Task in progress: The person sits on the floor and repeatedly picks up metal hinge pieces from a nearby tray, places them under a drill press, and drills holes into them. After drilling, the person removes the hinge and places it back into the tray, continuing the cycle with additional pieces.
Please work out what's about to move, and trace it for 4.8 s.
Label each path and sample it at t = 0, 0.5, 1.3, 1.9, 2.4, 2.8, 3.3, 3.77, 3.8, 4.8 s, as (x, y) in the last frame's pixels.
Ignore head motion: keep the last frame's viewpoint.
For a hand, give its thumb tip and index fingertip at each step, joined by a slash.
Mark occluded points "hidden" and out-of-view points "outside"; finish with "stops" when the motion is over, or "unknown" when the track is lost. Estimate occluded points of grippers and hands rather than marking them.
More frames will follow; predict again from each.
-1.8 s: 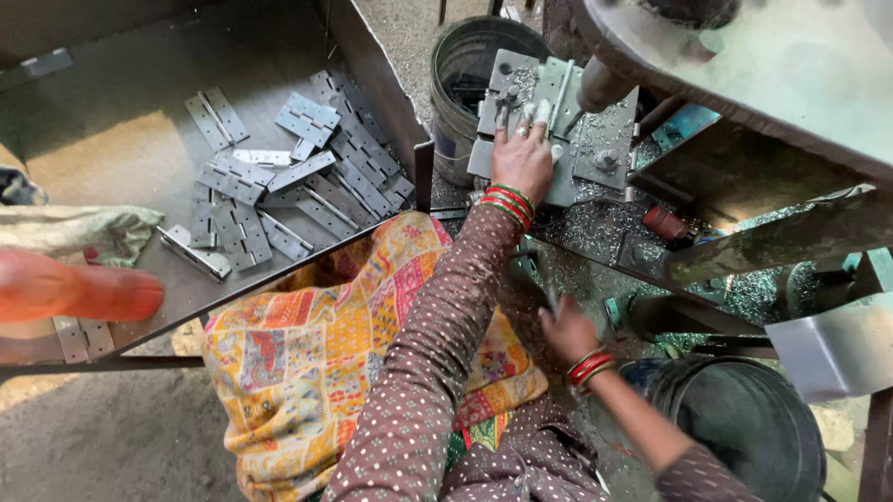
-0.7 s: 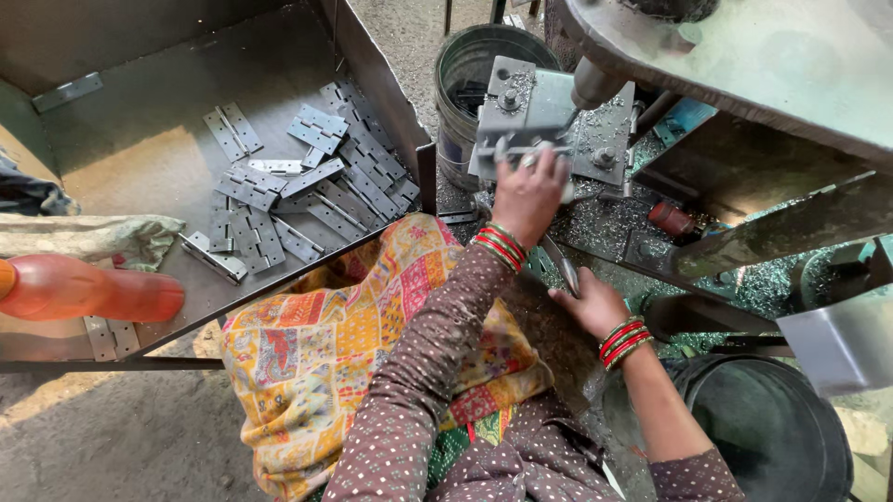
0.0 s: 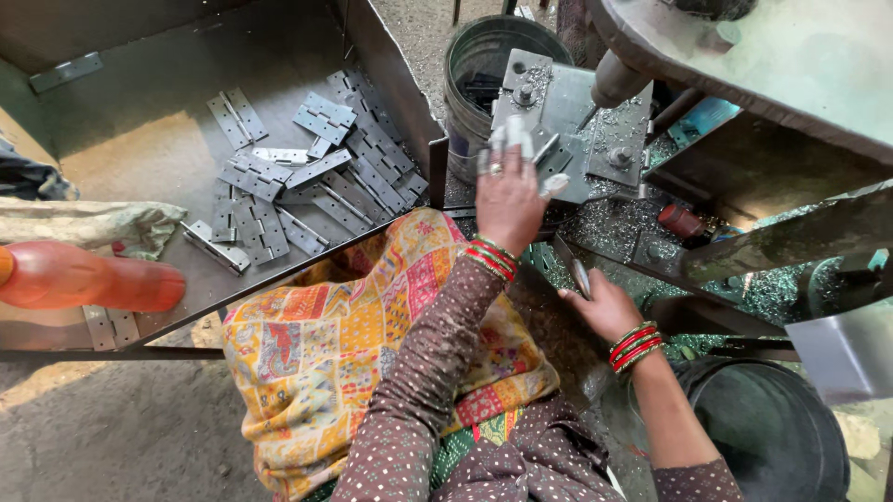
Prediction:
steel butt hinge: (539, 156) (562, 151) (561, 127) (566, 130) (573, 108) (573, 91) stops
steel butt hinge: (318, 169) (318, 169) (318, 169) (318, 169) (318, 169) (318, 169) (318, 169) (327, 144) (328, 144) (540, 159)
metal drill press lever handle: (580, 276) (582, 276) (561, 295) (565, 297) (565, 296) (567, 296) (579, 282) stops
left hand: (562, 183)/(523, 142) (559, 184)/(551, 168) (555, 162)/(549, 150) (551, 184)/(548, 167) (558, 170)/(556, 153) (556, 146)/(556, 135) (373, 179)/(358, 156) (293, 158)/(296, 154) (292, 156)/(295, 152) (549, 202)/(520, 163)
right hand: (563, 292)/(592, 290) (569, 292)/(593, 282) (549, 301)/(572, 293) (547, 308)/(571, 299) (549, 305)/(572, 296) (555, 304)/(578, 303) (562, 304)/(593, 306) (559, 298)/(580, 298) (560, 297)/(580, 297) (562, 298)/(592, 290)

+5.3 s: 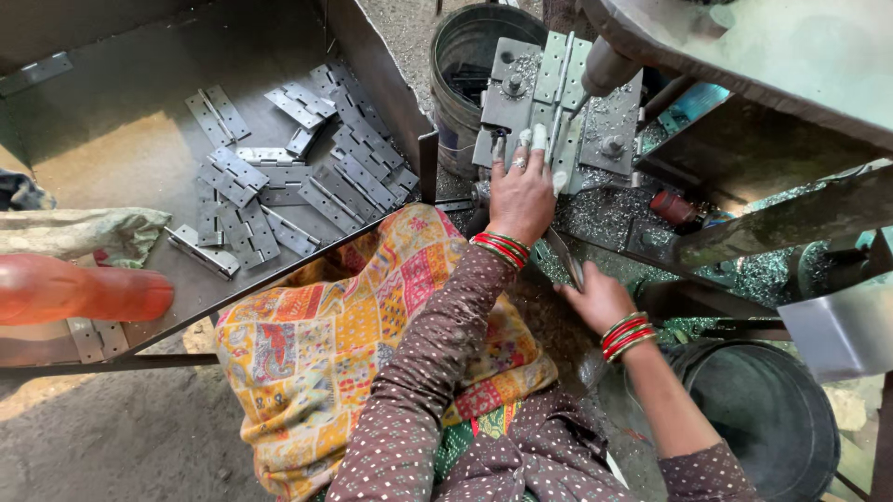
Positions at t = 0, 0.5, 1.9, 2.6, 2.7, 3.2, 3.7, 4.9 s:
steel butt hinge: (554, 141) (555, 133) (564, 90) (549, 139) (554, 177) (512, 137) (554, 146) (557, 115)
left hand: (545, 180)/(539, 158) (547, 179)/(539, 159) (547, 146)/(545, 135) (549, 194)/(542, 181) (546, 211)/(546, 189) (560, 175)/(556, 146) (552, 188)/(543, 166) (541, 157)/(536, 138)

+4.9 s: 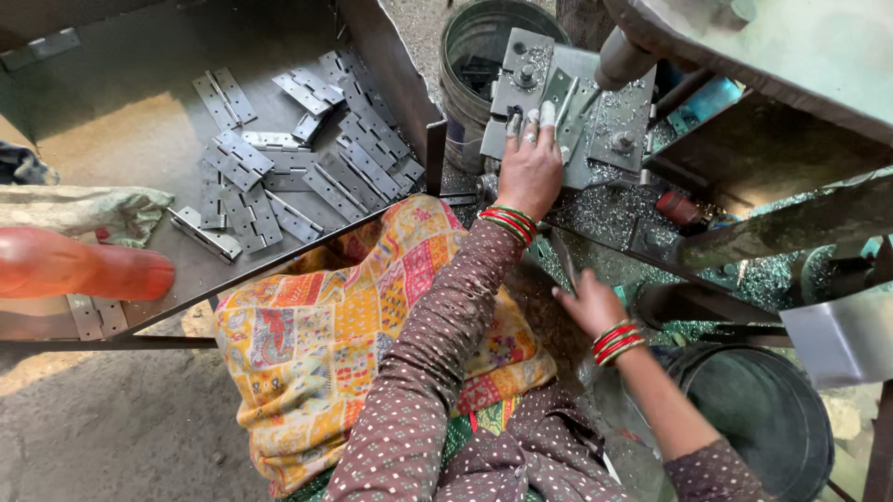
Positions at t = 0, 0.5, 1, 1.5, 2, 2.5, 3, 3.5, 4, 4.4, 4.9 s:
steel butt hinge: (567, 107) (564, 114) (570, 92) (574, 87) (564, 71) stops
steel butt hinge: (237, 159) (237, 159) (237, 159) (237, 159) (237, 159) (237, 159) (234, 150) (293, 165) (543, 155) (555, 144) (557, 135)
metal drill press lever handle: (569, 271) (578, 270) (567, 273) (577, 264) (561, 281) (568, 267) (576, 269) (568, 258) (573, 265) (576, 262) (556, 283)
left hand: (549, 151)/(545, 131) (551, 158)/(548, 136) (555, 146)/(553, 125) (554, 150)/(554, 147) (545, 155)/(543, 149) (275, 178)/(244, 165) (252, 157)/(244, 147) (237, 190)/(227, 177) (528, 183)/(514, 155) (555, 183)/(543, 165) (548, 180)/(541, 164)

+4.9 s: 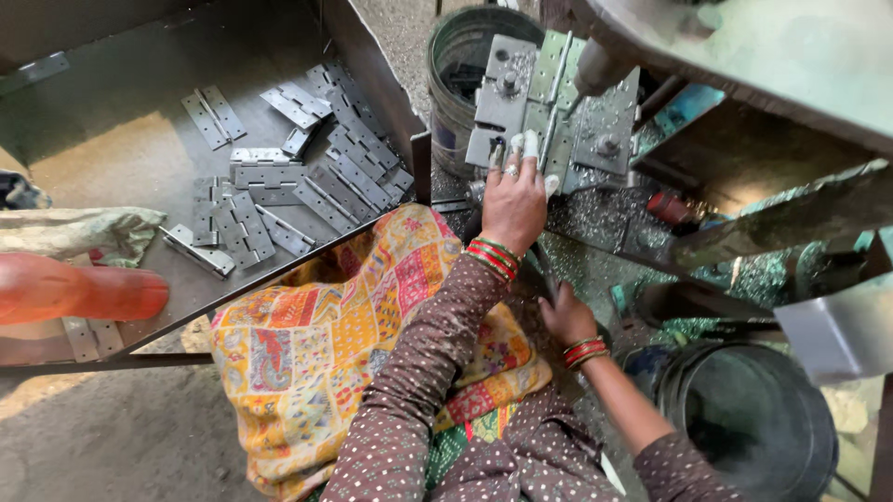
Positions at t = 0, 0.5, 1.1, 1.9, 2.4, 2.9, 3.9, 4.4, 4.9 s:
steel butt hinge: (547, 141) (549, 143) (542, 116) (551, 96) (553, 84) (540, 128) (519, 141) (550, 134) (548, 110)
metal drill press lever handle: (553, 287) (552, 290) (558, 278) (556, 278) (562, 279) (561, 273) (567, 276) (562, 278) (566, 271)
left hand: (539, 187)/(532, 171) (539, 196)/(531, 176) (535, 164)/(525, 152) (541, 146)/(534, 139) (538, 128)/(537, 120) (535, 188)/(531, 177) (522, 164)/(496, 135) (546, 170)/(537, 146) (545, 152)/(538, 143)
right hand: (539, 299)/(562, 287) (536, 303)/(562, 294) (541, 291)/(567, 283) (546, 291)/(571, 285) (547, 292)/(573, 287) (547, 290)/(576, 286) (549, 290)/(579, 286) (547, 293)/(573, 290) (553, 289)/(579, 277)

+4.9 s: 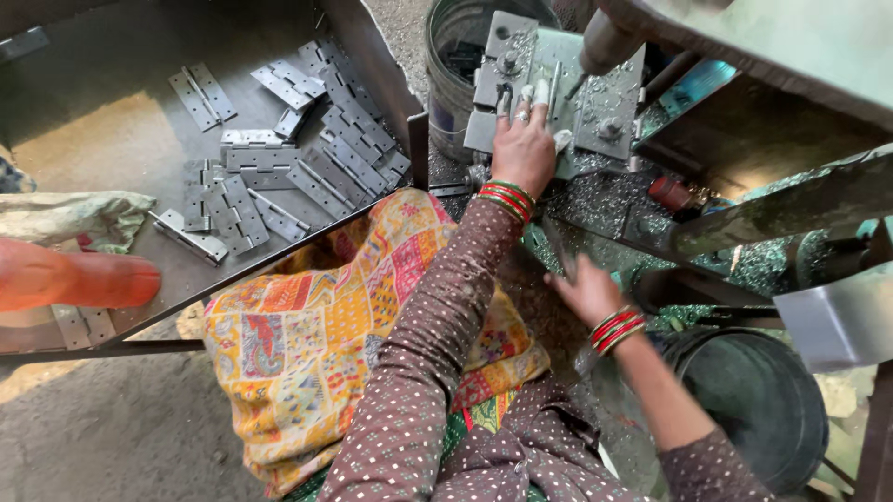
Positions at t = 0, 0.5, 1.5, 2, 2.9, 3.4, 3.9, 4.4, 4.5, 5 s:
steel butt hinge: (553, 96) (553, 103) (558, 67) stops
steel butt hinge: (236, 215) (236, 215) (236, 215) (236, 215) (253, 207) (294, 163) (509, 135) (542, 134) stops
left hand: (549, 140)/(542, 131) (545, 147)/(540, 135) (544, 130)/(543, 125) (483, 180)/(476, 163) (273, 220)/(239, 220) (298, 187)/(271, 186) (530, 176)/(503, 152) (542, 178)/(531, 153) (534, 180)/(526, 156) (535, 173)/(529, 154)
right hand: (553, 280)/(579, 269) (549, 282)/(574, 274) (559, 280)/(587, 276) (551, 290)/(572, 290) (546, 285)/(564, 285) (543, 288)/(568, 287) (544, 287)/(574, 285) (548, 269)/(579, 266) (552, 272)/(582, 269) (551, 285)/(580, 276)

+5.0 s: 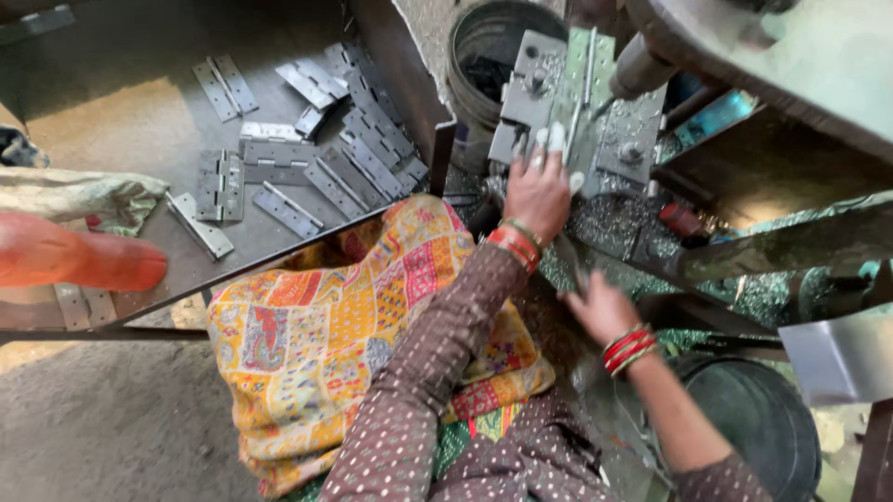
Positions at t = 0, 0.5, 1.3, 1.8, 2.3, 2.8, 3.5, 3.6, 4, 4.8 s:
steel butt hinge: (573, 137) (573, 119) (577, 101) (582, 88) (586, 74) (588, 77) (588, 78) (588, 70) (574, 164) (552, 137)
metal drill press lever handle: (579, 278) (577, 282) (556, 292) (576, 274) (567, 286) (571, 282) (560, 289) (569, 285) (588, 266) (584, 262)
left hand: (561, 181)/(556, 161) (564, 161)/(559, 146) (562, 154)/(561, 134) (562, 134)/(558, 127) (567, 118)/(564, 112) (569, 116)/(565, 113) (568, 115)/(565, 105) (567, 114)/(560, 115) (565, 215)/(557, 199) (556, 149)/(536, 113)
right hand: (565, 293)/(594, 286) (565, 294)/(592, 284) (545, 301)/(567, 294) (554, 292)/(583, 291) (554, 294)/(580, 289) (558, 296)/(586, 282) (547, 295)/(566, 285) (559, 295)/(581, 282) (586, 272)/(606, 256) (583, 272)/(596, 261)

